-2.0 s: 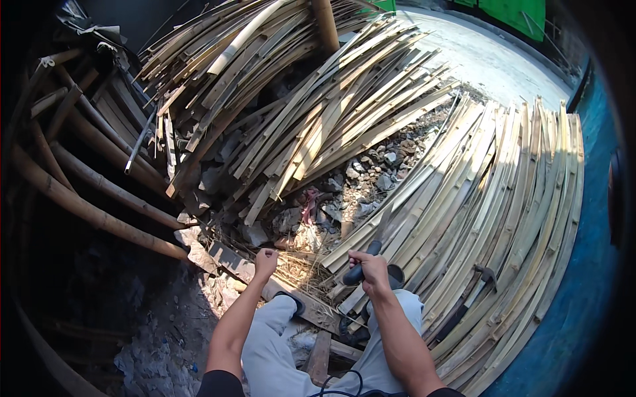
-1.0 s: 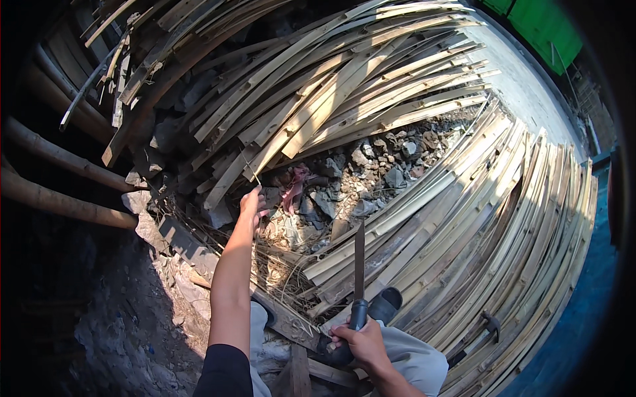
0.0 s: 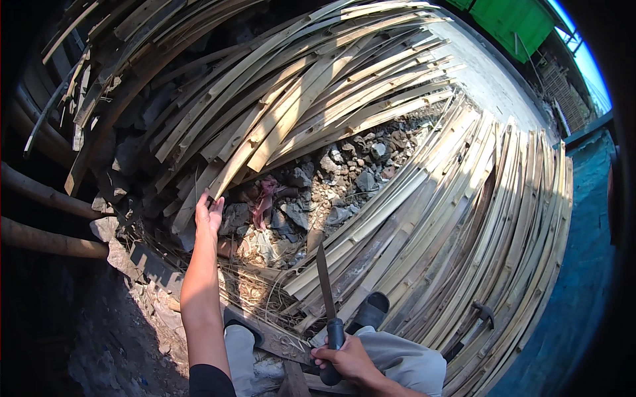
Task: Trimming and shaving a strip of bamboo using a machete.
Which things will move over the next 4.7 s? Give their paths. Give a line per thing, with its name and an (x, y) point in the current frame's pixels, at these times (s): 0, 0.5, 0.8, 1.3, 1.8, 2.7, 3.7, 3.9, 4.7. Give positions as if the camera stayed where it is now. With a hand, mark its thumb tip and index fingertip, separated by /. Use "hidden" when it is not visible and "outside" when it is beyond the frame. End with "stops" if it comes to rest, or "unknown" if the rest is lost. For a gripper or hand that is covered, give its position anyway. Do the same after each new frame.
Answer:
machete with dark handle: (328, 303) (326, 303) (341, 301) (332, 292) (330, 291) (325, 299) (346, 301) (345, 300) (347, 296)
long split bamboo strip: hidden hidden (376, 119) (376, 119) (376, 119) (369, 166) (355, 178) (350, 179) (344, 199)
long split bamboo strip: (270, 121) (266, 121) (262, 129) (263, 131) (255, 129) (269, 138) (282, 148) stops
left hand: (205, 187)/(209, 188) (205, 188)/(206, 189) (228, 205)/(229, 205) (204, 191)/(205, 186) (199, 188)/(203, 179) (219, 215)/(222, 209) (257, 241)/(239, 228) (248, 246)/(233, 226) (242, 268)/(242, 255)
right hand: (313, 348)/(324, 342) (313, 349)/(323, 343) (328, 348)/(337, 341) (324, 344)/(324, 345) (324, 342)/(326, 341) (318, 353)/(323, 353) (335, 352)/(344, 343) (336, 353)/(344, 345) (330, 344)/(338, 340)

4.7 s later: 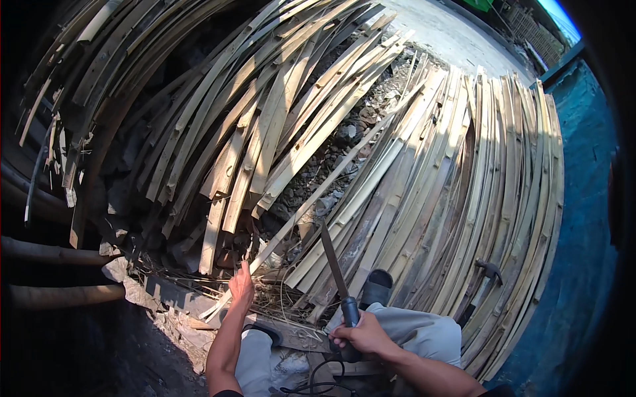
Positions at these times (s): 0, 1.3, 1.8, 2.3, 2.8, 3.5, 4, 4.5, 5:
machete with dark handle: (339, 281) (389, 256) (341, 282) (333, 318) (315, 360) (312, 354) (306, 378) outside hidden
long split bamboo strip: (323, 189) (319, 324) (278, 382) (258, 352) (271, 381) hidden hidden hidden hidden
left hand: (246, 274)/(244, 262) outside unknown
right hand: (332, 329)/(339, 324) (369, 248)/(353, 253) (314, 282)/(307, 271) (321, 320)/(312, 297) (302, 364)/(283, 352) (316, 366)/(332, 368) (323, 396)/(324, 383) outside unknown

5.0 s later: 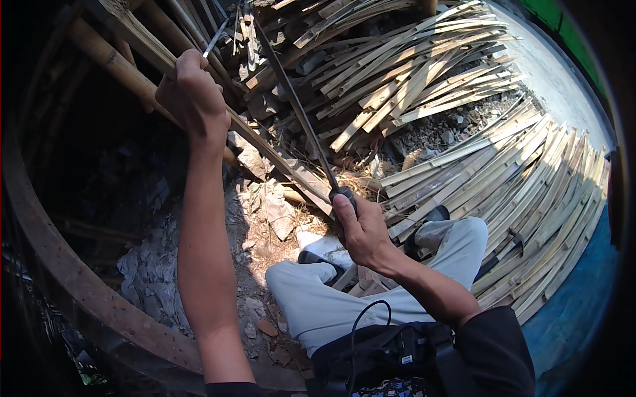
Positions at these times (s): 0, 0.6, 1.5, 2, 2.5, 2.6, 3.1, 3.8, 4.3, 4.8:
machete with dark handle: (306, 124) (314, 193) (331, 210) (334, 211) (304, 189) (337, 212) (344, 221) (362, 213) (348, 91) (337, 36)
long split bamboo strip: (214, 104) (223, 107) (203, 137) (208, 161) (215, 158) (217, 157) (218, 156) (201, 127) (259, 96) (293, 79)
left hand: (194, 57)/(205, 68) (199, 56)/(203, 73) (143, 85)/(146, 98) (111, 91)/(122, 107) unknown
right hand: (338, 194)/(343, 218) (339, 222)/(354, 245) (347, 227)/(356, 241) (346, 223)/(355, 237) (336, 227)/(340, 230) (350, 235)/(355, 237) (356, 243)/(358, 245) (375, 235)/(384, 240) (323, 162)/(349, 145) (293, 127)/(319, 113)

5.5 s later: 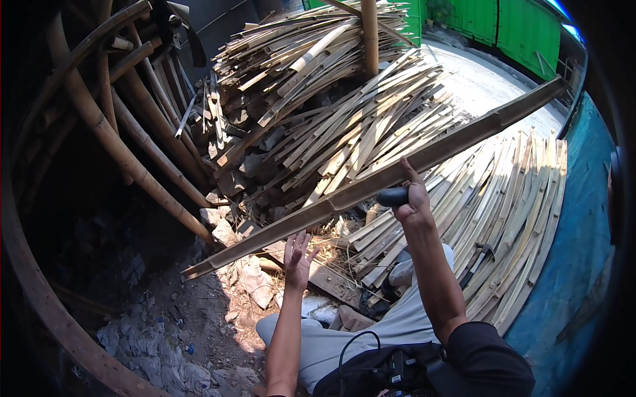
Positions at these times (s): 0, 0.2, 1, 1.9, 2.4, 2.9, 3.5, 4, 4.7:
machete with dark handle: (399, 194) (387, 212) (357, 265) (305, 263) (280, 241) (308, 262) (314, 246) (305, 273) (327, 289)
long split bamboo strip: (373, 185) (356, 206) (184, 250) (204, 207) (220, 201) (236, 200) (217, 212) (215, 211) (210, 217)
left hand: (293, 248)/(294, 230) (237, 243)/(252, 220) (140, 219)/(148, 233) (180, 174)/(187, 193) (191, 164)/(195, 176) (206, 159)/(208, 170) (187, 173)/(189, 184) (188, 178)/(190, 183) (182, 184)/(183, 191)
right hand: (402, 154)/(397, 159) (388, 177)/(381, 189) (347, 274)/(351, 282) (329, 280)/(335, 290) (311, 266)/(318, 280) (322, 276)/(335, 290) (326, 260)/(327, 279) (320, 285)/(332, 297) (334, 293)/(347, 302)

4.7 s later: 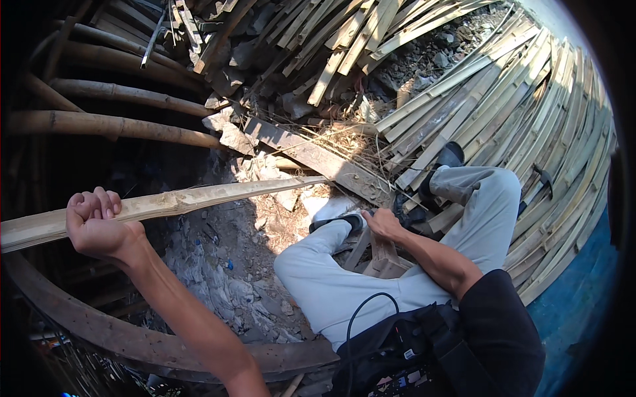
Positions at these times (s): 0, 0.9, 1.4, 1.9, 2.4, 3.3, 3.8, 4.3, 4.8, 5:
machete with dark handle: (352, 201) (300, 198) (330, 198) (319, 190) (326, 194) (381, 160) (363, 149) (288, 202) (354, 153) (379, 126)
long split bamboo strip: (139, 208) (147, 216) (154, 225) (162, 235) (166, 240) (133, 192) (132, 220) (142, 217) stops
left hand: (84, 195)/(87, 206) (81, 207)/(82, 225) (81, 226)/(81, 236) (83, 249)/(82, 254) (75, 252)/(73, 259) (83, 167)/(78, 182) (58, 203)/(65, 206) (58, 209)/(80, 221) (64, 230)/(71, 207) (57, 220)/(58, 183)
right hand: (361, 208)/(377, 216) (333, 214)/(350, 228) (341, 207)/(358, 223) (333, 202)/(352, 213) (344, 206)/(360, 216) (377, 164)/(392, 177) (373, 159)/(387, 182) (324, 222)/(344, 237) (358, 183)/(377, 198) (376, 170)/(390, 180)

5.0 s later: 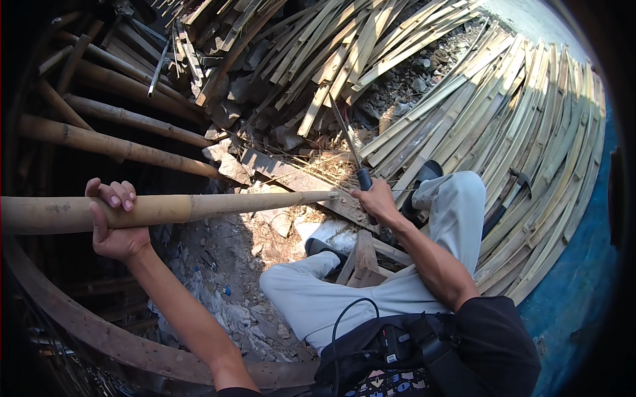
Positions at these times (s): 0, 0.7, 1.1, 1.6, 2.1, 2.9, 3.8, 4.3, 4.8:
machete with dark handle: (353, 151) (349, 145) (348, 138) (259, 91) (288, 70) (515, 77) (464, 107) (451, 97) (439, 96)
long split bamboo strip: (159, 209) (135, 170) (133, 173) (108, 146) (153, 37) (501, 70) (459, 69) (432, 60) (432, 60)
left hand: (90, 203)/(95, 176) (125, 138)/(118, 133) (118, 165)/(108, 135) (127, 148)/(137, 125) (218, 187)/(179, 113) (321, 210)/(310, 206) (395, 144)/(384, 139) (392, 154)/(382, 141) (365, 116)/(360, 122)
right hand: (352, 189)/(365, 198) (355, 194)/(366, 196) (343, 204)/(363, 199) (243, 195)/(266, 147) (260, 141)/(287, 137) (498, 54)/(491, 55) (442, 106)/(440, 110) (428, 105)/(432, 110) (420, 107)/(424, 111)

